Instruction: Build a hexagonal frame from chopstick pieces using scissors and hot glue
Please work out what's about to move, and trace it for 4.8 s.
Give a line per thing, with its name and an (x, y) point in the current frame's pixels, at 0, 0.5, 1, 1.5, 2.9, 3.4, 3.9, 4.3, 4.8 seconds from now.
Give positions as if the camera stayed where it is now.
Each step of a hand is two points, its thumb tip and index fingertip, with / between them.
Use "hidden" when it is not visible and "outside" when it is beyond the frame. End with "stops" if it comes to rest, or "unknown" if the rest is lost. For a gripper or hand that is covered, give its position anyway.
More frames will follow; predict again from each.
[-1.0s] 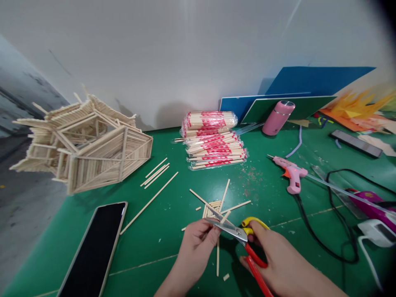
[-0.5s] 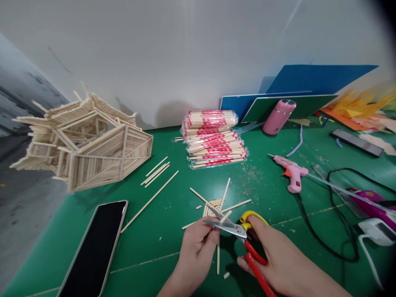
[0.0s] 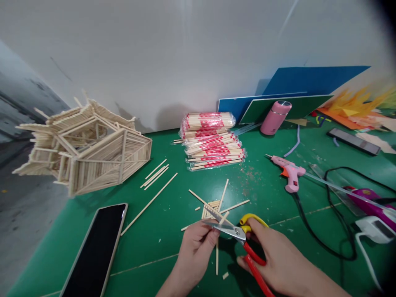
red and yellow scissors: (244, 237) (244, 238) (241, 234) (244, 237) (236, 225) (235, 216) (255, 182) (259, 180) (259, 180)
trimmed wooden chopstick: (215, 229) (217, 231) (215, 225) (217, 230) hidden hidden (151, 225) (170, 222) (170, 222)
short chopstick piece: hidden hidden hidden hidden hidden (240, 191) (240, 191) (236, 189) (232, 188)
left hand: (220, 230)/(228, 231) (221, 230)/(226, 238) (220, 223)/(222, 230) (225, 228)/(227, 242) (229, 204)/(227, 223) (224, 197)/(224, 212) (189, 213)/(191, 215) (186, 210)/(184, 205) (213, 222)/(216, 220)
right hand: (244, 260)/(248, 243) (246, 263)/(248, 245) (242, 257)/(247, 240) (247, 266)/(250, 240) (239, 240)/(243, 229) (242, 226)/(246, 222) (264, 192)/(270, 180) (238, 187)/(242, 188) (239, 191)/(239, 187)

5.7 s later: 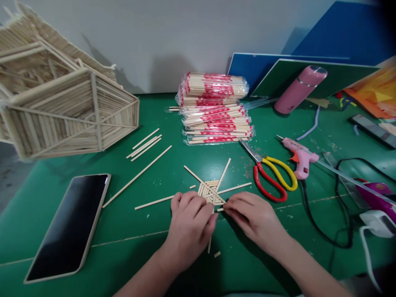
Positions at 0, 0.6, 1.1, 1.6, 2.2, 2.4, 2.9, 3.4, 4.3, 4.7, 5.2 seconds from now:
short chopstick piece: (220, 210) (220, 202) (216, 199) (217, 198) (216, 196) (215, 195) (216, 194) (216, 191) (222, 209) (222, 202) (220, 199)
left hand: (213, 212)/(215, 212) (216, 219)/(219, 217) (214, 215)/(216, 216) (216, 212)/(213, 217) (216, 212)/(218, 211) (216, 212)/(218, 213) (215, 212)/(218, 211) (214, 209)/(218, 210) (217, 208)/(217, 193) (216, 207)/(218, 197) (215, 206)/(218, 197)
right hand: (231, 210)/(223, 209) (230, 208)/(226, 206) (226, 209)/(221, 209) (226, 206)/(222, 207) (225, 206)/(230, 207) (225, 206)/(231, 208) (226, 205)/(230, 208) (227, 202)/(230, 207) (231, 207)/(228, 208) stops

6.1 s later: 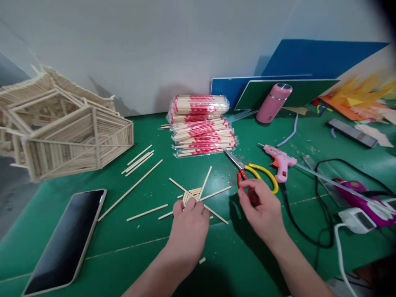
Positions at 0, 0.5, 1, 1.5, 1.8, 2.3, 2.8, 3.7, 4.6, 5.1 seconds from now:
red and yellow scissors: (244, 169) (244, 171) (228, 196) (212, 206) (215, 204) (226, 225) (227, 231) (224, 231) stops
short chopstick piece: (200, 215) (190, 214) (200, 209) (199, 218) (199, 221) (186, 212) (192, 214) (192, 213) (192, 213) (192, 217)
left hand: (205, 216)/(206, 220) (194, 216)/(189, 222) (200, 214)/(200, 211) (203, 224)/(203, 224) (199, 223)/(202, 226) (185, 215)/(188, 219) (190, 216)/(194, 222) (189, 215)/(194, 219) (189, 218)/(194, 219) (192, 224)/(198, 227)
right hand: (243, 193)/(242, 187) (256, 176)/(254, 171) (225, 209)/(224, 193) (195, 220)/(208, 201) (199, 224)/(210, 201) (229, 249)/(230, 214) (227, 258)/(228, 229) (222, 258)/(226, 230) (221, 258)/(222, 231) (222, 263)/(224, 237)

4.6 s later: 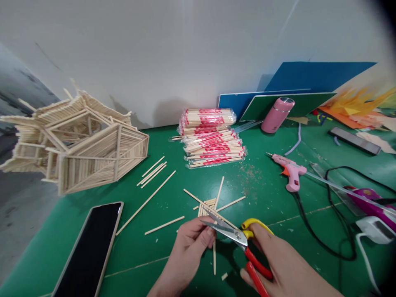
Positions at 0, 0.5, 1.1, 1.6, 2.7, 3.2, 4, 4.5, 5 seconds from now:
short chopstick piece: (215, 224) (216, 227) (215, 227) (216, 227) (215, 228) (215, 228) (219, 233) (214, 229) (217, 230)
left hand: (213, 228)/(217, 229) (218, 234)/(223, 238) (214, 232)/(216, 232) (215, 234)/(218, 232) (215, 234)/(216, 232) (212, 233)/(216, 241) (218, 238)/(221, 240) (218, 230)/(220, 235) (217, 233)/(219, 253)
right hand: (247, 271)/(244, 242) (250, 275)/(248, 248) (250, 269)/(250, 244) (250, 272)/(251, 247) (248, 270)/(249, 244) (247, 271)/(247, 245) (246, 274)/(249, 247) (245, 260)/(248, 241) (245, 265)/(250, 240)

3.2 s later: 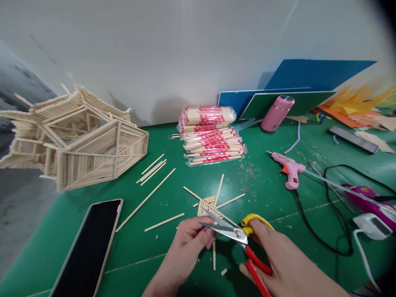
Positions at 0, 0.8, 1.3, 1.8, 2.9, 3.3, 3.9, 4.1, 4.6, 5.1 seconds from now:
red and yellow scissors: (246, 240) (247, 243) (244, 237) (245, 237) (252, 239) (250, 237) (250, 237) (250, 236) (251, 225) (250, 234)
left hand: (213, 230)/(216, 237) (218, 234)/(221, 236) (219, 226)/(220, 231) (217, 229)/(219, 248) (218, 226)/(219, 247) (218, 227)/(218, 247) (217, 227)/(219, 245) (218, 228)/(219, 245) (219, 225)/(225, 236) (217, 222)/(221, 229)
right hand: (247, 267)/(247, 241) (246, 269)/(248, 243) (245, 256)/(247, 237) (245, 260)/(249, 237) (252, 260)/(255, 237) (250, 258)/(253, 237) (250, 261)/(253, 239) (247, 257)/(254, 239) (244, 233)/(252, 233) (248, 252)/(251, 233)

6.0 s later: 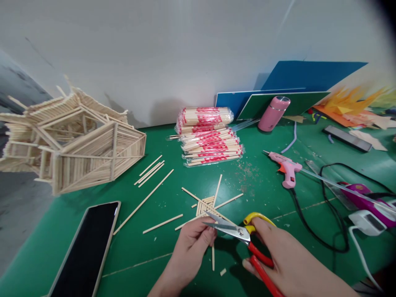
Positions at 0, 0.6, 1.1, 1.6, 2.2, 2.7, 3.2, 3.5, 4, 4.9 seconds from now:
red and yellow scissors: (248, 237) (247, 236) (246, 234) (245, 235) (250, 224) (273, 192) (254, 177) (252, 173) stops
short chopstick piece: (215, 224) (216, 223) (215, 223) (214, 223) (215, 222) (208, 212) (202, 220) (221, 225) (220, 223) (217, 219)
left hand: (215, 225)/(215, 242) (217, 225)/(218, 241) (215, 227)/(218, 239) (214, 226)/(222, 229) (215, 222)/(220, 232) (213, 218)/(216, 215) (203, 223)/(204, 228) (218, 225)/(220, 228) (221, 226)/(216, 222) (215, 227)/(217, 225)
right hand: (248, 262)/(251, 238) (247, 259)/(249, 234) (246, 258)/(248, 235) (244, 252)/(246, 237) (244, 238)/(247, 227) (257, 215)/(259, 207) (256, 190)/(264, 177) (245, 204)/(240, 196) (231, 219)/(224, 217) (224, 220)/(223, 220)

